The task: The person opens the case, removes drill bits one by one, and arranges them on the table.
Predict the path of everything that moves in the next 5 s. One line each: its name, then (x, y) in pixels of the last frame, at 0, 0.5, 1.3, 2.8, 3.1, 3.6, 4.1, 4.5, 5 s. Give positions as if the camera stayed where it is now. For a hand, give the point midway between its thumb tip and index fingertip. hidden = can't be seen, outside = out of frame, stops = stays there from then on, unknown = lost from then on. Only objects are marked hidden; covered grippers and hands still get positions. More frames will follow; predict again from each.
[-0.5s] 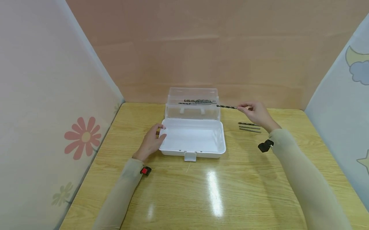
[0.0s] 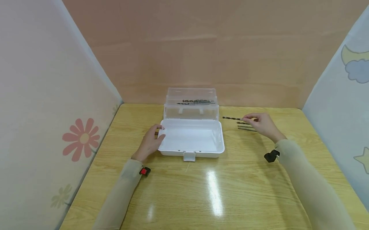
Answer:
black twist drill bit: (234, 119) (239, 127) (248, 132) (248, 132) (249, 132) (249, 132) (249, 132) hidden hidden
right hand: (248, 120) (253, 128) (261, 133) (263, 131) (263, 126) (251, 114) (232, 104) (221, 100) (214, 98)

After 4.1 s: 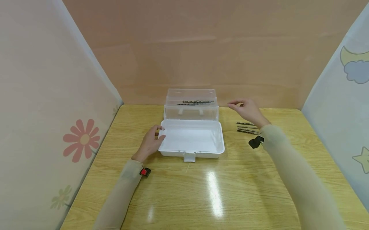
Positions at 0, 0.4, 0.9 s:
right hand: (232, 104) (221, 101) (214, 99)

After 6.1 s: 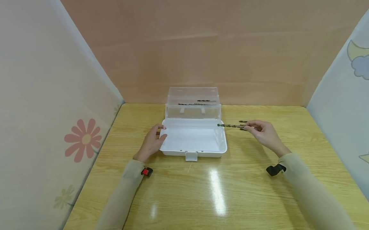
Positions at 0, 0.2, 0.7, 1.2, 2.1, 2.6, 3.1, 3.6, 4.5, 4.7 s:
thick bronze twist drill bit: (232, 126) (236, 128) (241, 132) (244, 135) (251, 136) stops
right hand: (249, 127) (253, 130) (258, 133) (262, 135) (268, 136) (269, 136) (268, 137) (268, 136) (271, 127) (268, 121)

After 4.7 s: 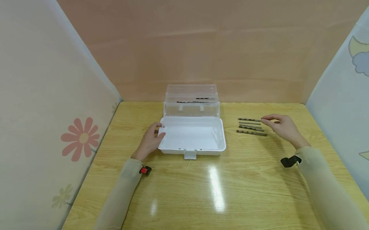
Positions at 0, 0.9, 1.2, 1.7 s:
right hand: (267, 119) (235, 99) (227, 96) (219, 96)

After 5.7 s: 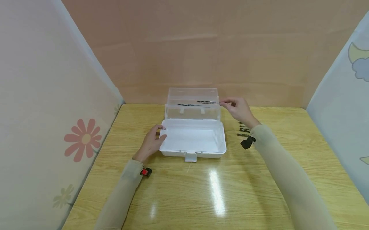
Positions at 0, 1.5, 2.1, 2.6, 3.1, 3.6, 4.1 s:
slim silver drill bit: (210, 103) (239, 126) (247, 135) (251, 140) stops
right hand: (224, 103) (254, 125) (261, 135) (265, 139) stops

